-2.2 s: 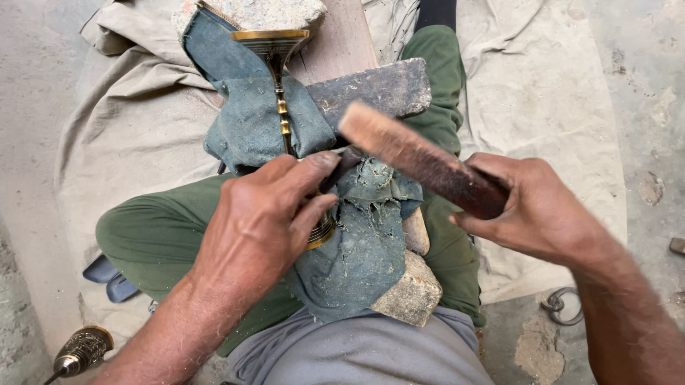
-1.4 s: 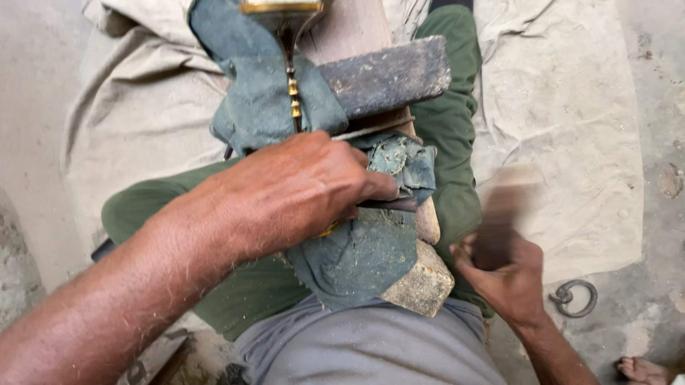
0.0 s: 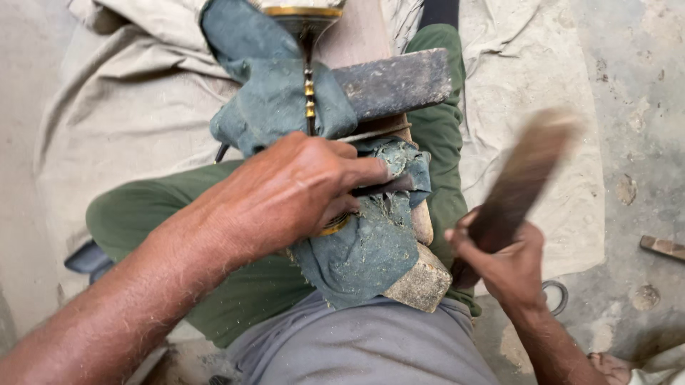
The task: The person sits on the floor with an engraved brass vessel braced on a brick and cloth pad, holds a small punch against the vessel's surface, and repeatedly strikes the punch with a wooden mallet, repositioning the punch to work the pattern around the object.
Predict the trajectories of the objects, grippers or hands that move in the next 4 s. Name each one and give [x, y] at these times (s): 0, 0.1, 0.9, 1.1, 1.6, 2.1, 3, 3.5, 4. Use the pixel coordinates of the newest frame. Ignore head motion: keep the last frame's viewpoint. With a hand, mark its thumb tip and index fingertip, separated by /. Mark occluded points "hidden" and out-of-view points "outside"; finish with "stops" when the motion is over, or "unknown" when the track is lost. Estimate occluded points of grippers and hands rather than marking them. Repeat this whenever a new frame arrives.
wooden mallet stick: [512, 198] [538, 179] [342, 160] [318, 175] [516, 130] [493, 166] [459, 234] [530, 221] [513, 89]
dark steel punch: [380, 187] [377, 183] [369, 179] [367, 178] [362, 176] [378, 173] [387, 211] [385, 207] [336, 177]
left hand: [354, 213]/[385, 176] [354, 210]/[381, 171] [315, 194]/[288, 194] [313, 200]/[284, 198] [355, 202]/[360, 159] [356, 206]/[376, 168] [365, 199]/[398, 200] [351, 209]/[388, 199] [333, 210]/[328, 173]
right hand: [455, 233]/[463, 225] [458, 232]/[467, 222] [436, 157]/[377, 81] [435, 164]/[375, 91] [471, 200]/[490, 151] [461, 225]/[468, 197] [456, 260]/[461, 247] [463, 252]/[472, 234] [510, 177]/[506, 143]

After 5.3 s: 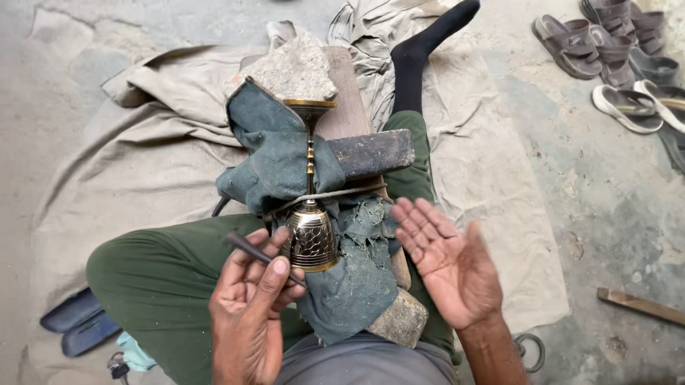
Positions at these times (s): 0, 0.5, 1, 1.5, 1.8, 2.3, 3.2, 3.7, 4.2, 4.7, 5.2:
wooden mallet stick: hidden [430, 265] [424, 238] [448, 233] [448, 233] [446, 229] [452, 116] [460, 209] [495, 273] [538, 224] [492, 225]
dark steel punch: [263, 258] [299, 274] [254, 235] [271, 217] [284, 212] [252, 215] [309, 208] [338, 222] [351, 253] [335, 211] [342, 224]
left hand: [276, 277]/[265, 249] [278, 277]/[291, 252] [271, 244]/[260, 218] [293, 237]/[284, 210] [300, 239]/[291, 208] [271, 227]/[263, 203] [315, 240]/[301, 201] [326, 253]/[329, 215] [326, 260]/[351, 248] [328, 239]/[331, 202] [326, 245]/[343, 212]
right hand: [479, 228]/[418, 202] [358, 267]/[344, 226] [423, 271]/[440, 242] [429, 254]/[448, 249] [431, 254]/[448, 250] [428, 252]/[444, 250] [424, 207]/[435, 177] [483, 245]/[491, 231] [468, 294]/[487, 281] [472, 275]/[490, 256] [471, 284]/[495, 234]

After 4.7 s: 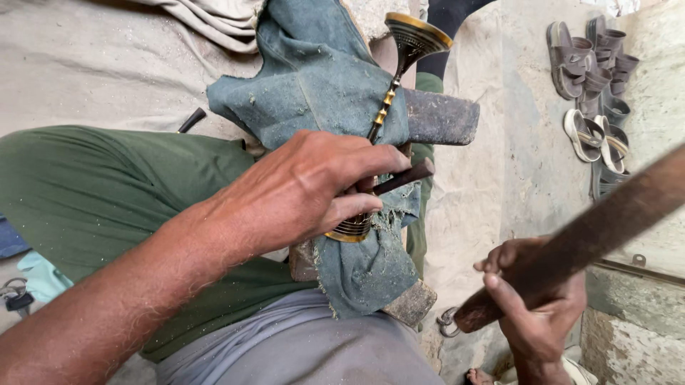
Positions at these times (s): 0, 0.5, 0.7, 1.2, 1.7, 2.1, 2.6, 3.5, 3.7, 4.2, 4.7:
wooden mallet stick: [578, 241] [517, 226] [487, 239] [499, 231] [495, 176] [467, 147] [611, 138] [483, 193] [512, 135] [585, 129] [469, 211]
dark steel punch: [399, 180] [405, 198] [403, 202] [390, 208] [377, 192] [339, 174] [358, 180] [375, 187] [355, 180] [377, 183] [281, 152]
left hand: [379, 210]/[399, 168] [377, 217]/[413, 185] [372, 218]/[412, 190] [364, 226]/[403, 200] [360, 218]/[378, 179] [342, 205]/[332, 160] [361, 210]/[357, 165] [362, 218]/[366, 175] [352, 208]/[348, 167] [363, 218]/[363, 176] [306, 178]/[288, 136]
right hand: [495, 272]/[517, 258] [480, 277]/[518, 236] [480, 283]/[510, 233] [486, 276]/[522, 235] [503, 244]/[527, 183] [506, 187]/[494, 139] [529, 190]/[553, 178] [518, 242]/[525, 225] [529, 217]/[543, 194] [533, 235]/[547, 217] [430, 245]/[441, 233]

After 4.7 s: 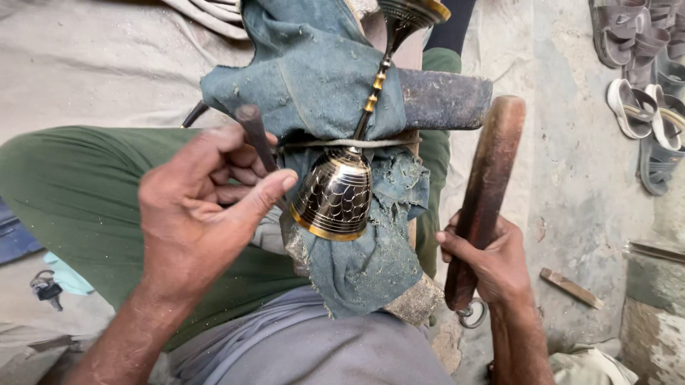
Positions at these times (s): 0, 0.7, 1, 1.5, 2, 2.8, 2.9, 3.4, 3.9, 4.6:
wooden mallet stick: [485, 201] [439, 197] [413, 184] [546, 155] [507, 129] [553, 119] [494, 145] [490, 110] [579, 121] [425, 167]
dark steel punch: [262, 148] [297, 165] [302, 191] [381, 133] [406, 136] [404, 140] [399, 144] [383, 148] [396, 160] [298, 157]
left hand: [291, 174]/[269, 130] [300, 187]/[299, 145] [299, 210]/[294, 186] [374, 179]/[375, 122] [387, 174]/[404, 122] [383, 179]/[399, 129] [379, 181]/[392, 132] [374, 189]/[379, 135] [377, 197]/[389, 147] [298, 183]/[303, 138]
right hand: [441, 237]/[454, 225] [397, 260]/[399, 206] [388, 249]/[377, 181] [490, 218]/[521, 162] [497, 209]/[520, 154] [511, 194]/[533, 167] [514, 205]/[518, 155] [516, 176]/[534, 137] [508, 193]/[537, 170] [422, 251]/[424, 208]

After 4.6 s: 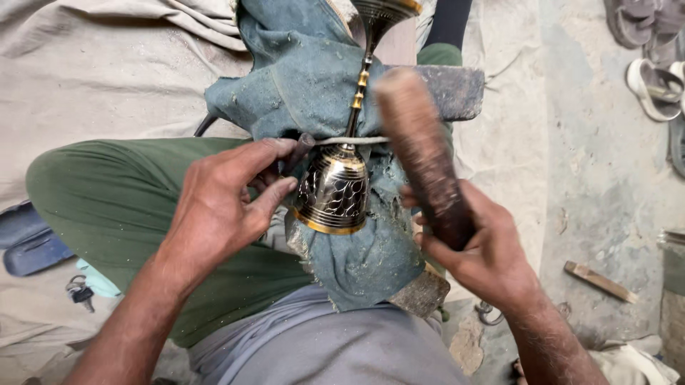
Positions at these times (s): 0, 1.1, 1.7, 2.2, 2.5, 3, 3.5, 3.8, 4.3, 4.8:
wooden mallet stick: [423, 160] [434, 134] [429, 132] [650, 90] [676, 107] [508, 112] [409, 167] [445, 193] [414, 193] [421, 212]
dark steel punch: [295, 156] [300, 151] [317, 167] [338, 165] [334, 160] [297, 160] [317, 223] [271, 172] [273, 209] [274, 200]
left hand: [297, 181]/[299, 138] [320, 188]/[310, 151] [347, 186]/[322, 168] [357, 182]/[340, 156] [357, 179]/[335, 152] [314, 177]/[299, 143] [305, 223]/[312, 199] [280, 192]/[276, 162] [288, 209]/[281, 198] [285, 211]/[283, 190]
right hand: [425, 243]/[424, 200] [423, 217]/[427, 170] [512, 183]/[515, 97] [535, 136]/[574, 98] [548, 159]/[577, 169] [467, 196]/[476, 149] [395, 219]/[376, 155] [408, 251]/[399, 186] [395, 239]/[385, 177] [396, 249]/[390, 187]

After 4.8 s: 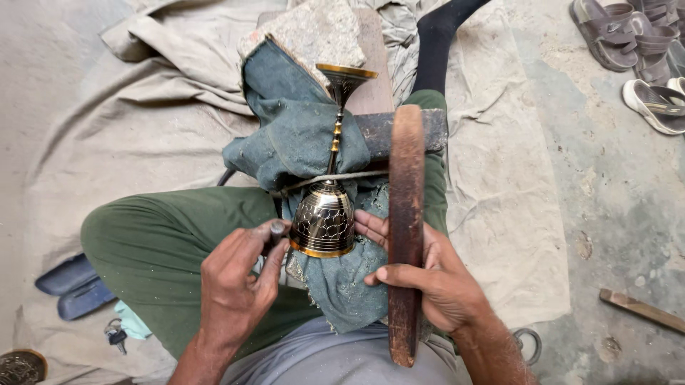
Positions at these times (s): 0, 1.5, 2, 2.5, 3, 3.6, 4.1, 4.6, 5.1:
wooden mallet stick: [406, 235] [450, 233] [446, 228] [453, 247] [443, 240] [439, 237] [448, 240] [525, 182] [524, 125]
dark steel punch: [275, 233] [179, 231] hidden hidden hidden hidden hidden hidden hidden
rusty brown steel punch: hidden [208, 227] [208, 227] [167, 272] outside [286, 223] [292, 214] [339, 218] [334, 209]
left hand: [285, 243]/[282, 224] [212, 238]/[196, 193] [226, 220]/[211, 219] [118, 234]/[107, 225] [114, 381]/[80, 360] [300, 247]/[288, 216] [314, 242]/[299, 210] [345, 239]/[344, 200] [342, 239]/[335, 192]
right hand: [385, 270]/[377, 215] [447, 223]/[441, 220] [440, 224]/[435, 218] [452, 233]/[442, 232] [439, 226]/[432, 225] [432, 227]/[428, 228] [439, 227]/[436, 224] [466, 257]/[476, 228] [466, 241]/[465, 196]

